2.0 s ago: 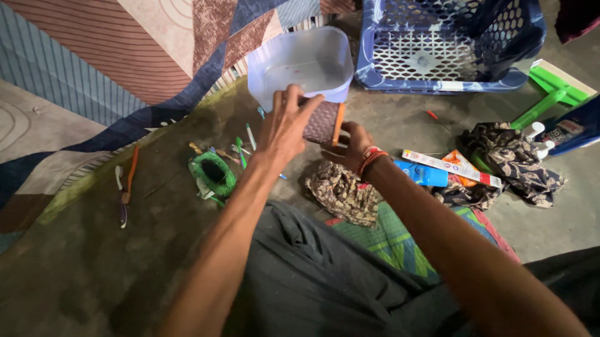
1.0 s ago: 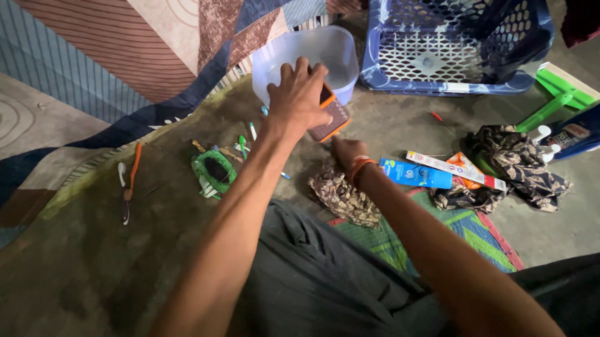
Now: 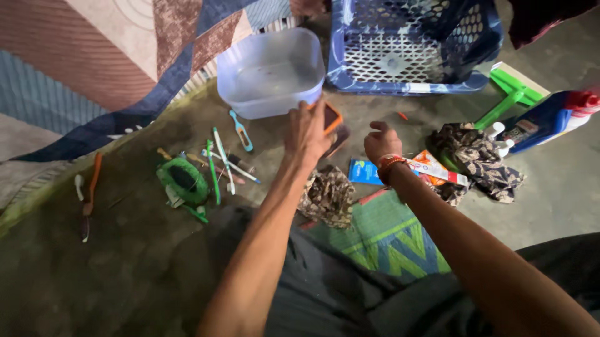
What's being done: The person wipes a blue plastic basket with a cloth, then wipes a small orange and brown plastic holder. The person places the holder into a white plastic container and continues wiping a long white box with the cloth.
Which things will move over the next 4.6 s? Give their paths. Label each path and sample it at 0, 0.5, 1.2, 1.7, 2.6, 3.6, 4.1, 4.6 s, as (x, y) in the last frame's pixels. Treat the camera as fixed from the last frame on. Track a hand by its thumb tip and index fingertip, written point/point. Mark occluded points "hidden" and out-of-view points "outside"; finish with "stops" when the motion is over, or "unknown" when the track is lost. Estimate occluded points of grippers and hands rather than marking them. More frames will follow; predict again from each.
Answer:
brown woven-pattern plastic holder: (333, 128) (365, 121) (343, 131) (335, 125) (341, 117) stops
orange plastic divider rim: (332, 118) (372, 111) (352, 110) (373, 92) (363, 128) hidden hidden (439, 74)
dark leaf-patterned cloth: (475, 159) (475, 159) (475, 159) (475, 159) (475, 159) (461, 98) (481, 84) (456, 94)
left hand: (333, 135)/(320, 91) (364, 146)/(341, 93) (347, 150)/(329, 116) (344, 147)/(319, 116) (361, 144)/(363, 140) (423, 97)/(420, 91) (429, 92)/(426, 80) (417, 88)/(420, 89)
right hand: (371, 136)/(373, 123) (357, 126)/(378, 93) (349, 122)/(361, 111) (384, 79)/(382, 93) (447, 156)/(470, 117) (463, 95)/(458, 77) (471, 83)/(467, 60) (471, 54)/(463, 65)

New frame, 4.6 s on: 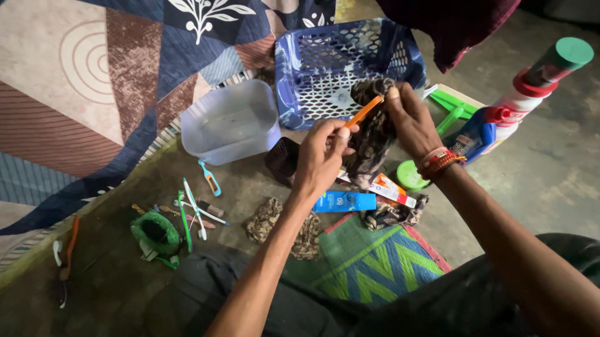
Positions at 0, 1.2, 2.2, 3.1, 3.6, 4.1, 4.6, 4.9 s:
orange plastic divider rim: (363, 113) (351, 125) (343, 127) (330, 118) (312, 120) (324, 126) (324, 136) (330, 143)
dark leaf-patterned cloth: (372, 131) (376, 126) (361, 126) (351, 155) (341, 133) (341, 132) (338, 148) (338, 131)
left hand: (346, 127)/(351, 127) (340, 111)/(351, 117) (326, 101)/(343, 87) (317, 97)/(324, 88) (288, 98)/(312, 87) (307, 102)/(324, 94) (311, 111)/(319, 107) (312, 102)/(338, 113)
right hand: (389, 92)/(387, 101) (378, 105)/(386, 95) (358, 121)/(353, 102) (356, 131)/(360, 126) (358, 134)/(349, 122) (355, 144)/(337, 116) (349, 152)/(329, 131) (345, 136)/(326, 114)

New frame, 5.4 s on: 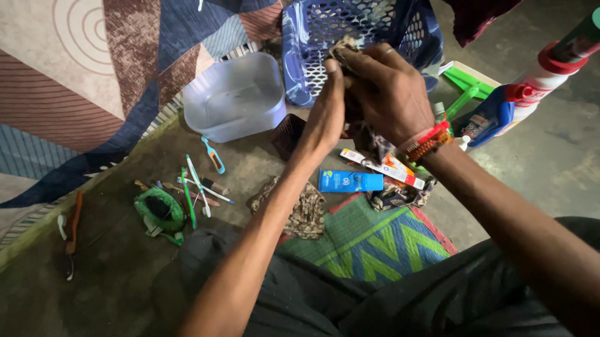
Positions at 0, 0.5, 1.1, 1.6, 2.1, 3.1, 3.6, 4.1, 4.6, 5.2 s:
orange plastic divider rim: (352, 92) (370, 56) (358, 50) (333, 44) (344, 38) (352, 50) (345, 87) (309, 61) (328, 78) hidden
dark leaf-patterned cloth: (359, 110) (378, 104) (366, 94) (359, 119) (371, 42) (368, 92) (356, 73) (345, 119) (342, 98) (341, 85)
left hand: (333, 63)/(345, 59) (363, 49)/(329, 33) (323, 43)/(296, 60) (339, 29)/(330, 30) (343, 39)/(366, 66) (348, 38)/(351, 23) (325, 50)/(328, 45) (285, 56)/(278, 53) (296, 44)/(327, 31) (297, 48)/(345, 30)
right hand: (350, 80)/(344, 52) (375, 66)/(378, 41) (384, 45)/(395, 25) (356, 83)/(366, 65) (376, 37)/outside (379, 50)/(378, 37) (354, 62)/(343, 17) (356, 97)/(352, 66) (344, 107)/(332, 73) (350, 75)/(337, 50)

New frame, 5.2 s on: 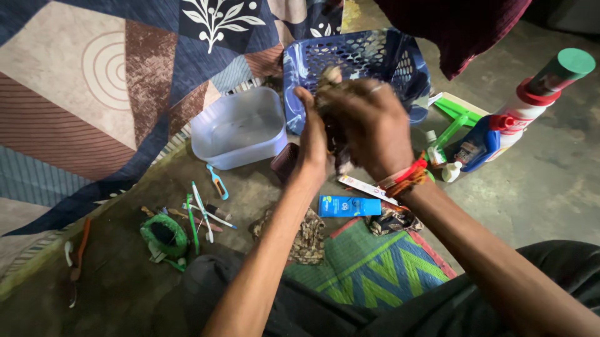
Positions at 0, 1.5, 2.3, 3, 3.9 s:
orange plastic divider rim: hidden (324, 97) (322, 105) (327, 133) (323, 125)
dark leaf-patterned cloth: (333, 122) (352, 151) (344, 157) (340, 131) (350, 136)
left hand: (295, 91)/(337, 75) (309, 93)/(327, 84) (303, 99)/(309, 86) (310, 92)/(323, 89) (298, 94)/(309, 92)
right hand: (340, 113)/(328, 94) (328, 108)/(337, 115) (322, 116)/(335, 117) (346, 131)/(325, 112) (351, 118)/(344, 108)

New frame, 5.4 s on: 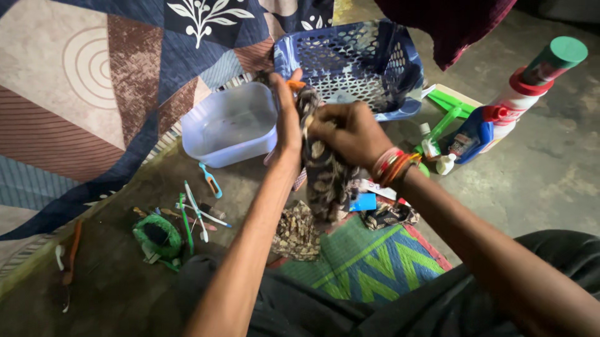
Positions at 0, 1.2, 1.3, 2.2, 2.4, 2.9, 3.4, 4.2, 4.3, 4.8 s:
brown woven-pattern plastic holder: (286, 168) (286, 168) (286, 168) (290, 147) (325, 139) (310, 127) (324, 126) (317, 103) (319, 103) (328, 96)
orange plastic divider rim: (296, 90) (316, 157) (328, 175) (339, 187) stops
dark leaf-patterned cloth: (325, 164) (378, 137) (385, 140) (306, 142) (334, 131) (322, 150) (319, 149) (314, 146) (332, 142) (330, 144)
left hand: (274, 79)/(300, 71) (332, 109)/(312, 102) (330, 124)/(300, 108) (307, 168)/(289, 122) (320, 163)/(324, 111) (275, 109)/(299, 107) (301, 97)/(304, 94) (276, 86)/(307, 92) (272, 87)/(305, 89) (294, 83)/(322, 85)
right hand: (312, 127)/(310, 126) (380, 112)/(376, 105) (385, 104)/(379, 96) (320, 182)/(306, 154) (329, 167)/(320, 155) (320, 161)/(307, 140) (321, 135)/(320, 113) (331, 134)/(322, 118) (334, 126)/(324, 111) (330, 125)/(325, 110)

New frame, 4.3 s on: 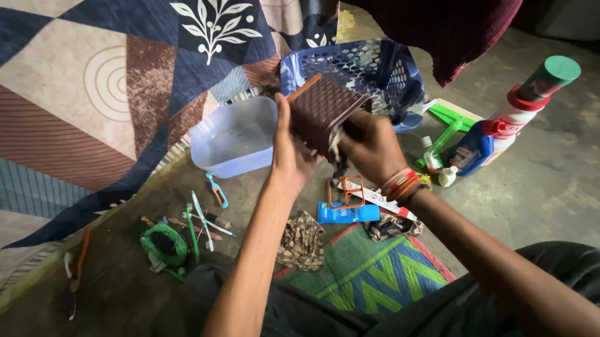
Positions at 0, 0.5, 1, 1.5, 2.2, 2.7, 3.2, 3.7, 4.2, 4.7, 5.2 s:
brown woven-pattern plastic holder: (324, 112) (333, 107) (331, 115) (303, 126) (310, 105) (324, 106) (320, 126) (306, 118) (307, 119) (329, 121) (304, 139)
dark leaf-patterned cloth: (336, 150) (334, 151) (337, 147) (346, 106) (337, 121) (351, 104) (334, 144) (374, 163) (375, 136) (363, 128) (326, 146)
left hand: (279, 97)/(310, 99) (299, 93)/(326, 95) (302, 99)/(314, 101) (264, 102)/(294, 100) (281, 91)/(316, 85) (303, 95)/(314, 88) (299, 115)/(307, 111) (271, 108)/(295, 109) (270, 109)/(298, 112) (308, 111)/(319, 98) (280, 129)/(303, 132)
right hand: (338, 135)/(328, 121) (334, 134)/(329, 119) (335, 139)/(330, 128) (361, 132)/(361, 109) (334, 158)/(322, 133) (335, 132)/(334, 130) (331, 157)/(329, 145) (377, 156)/(373, 146) (373, 142)/(374, 146) (331, 154)/(331, 150) (342, 162)/(330, 152)

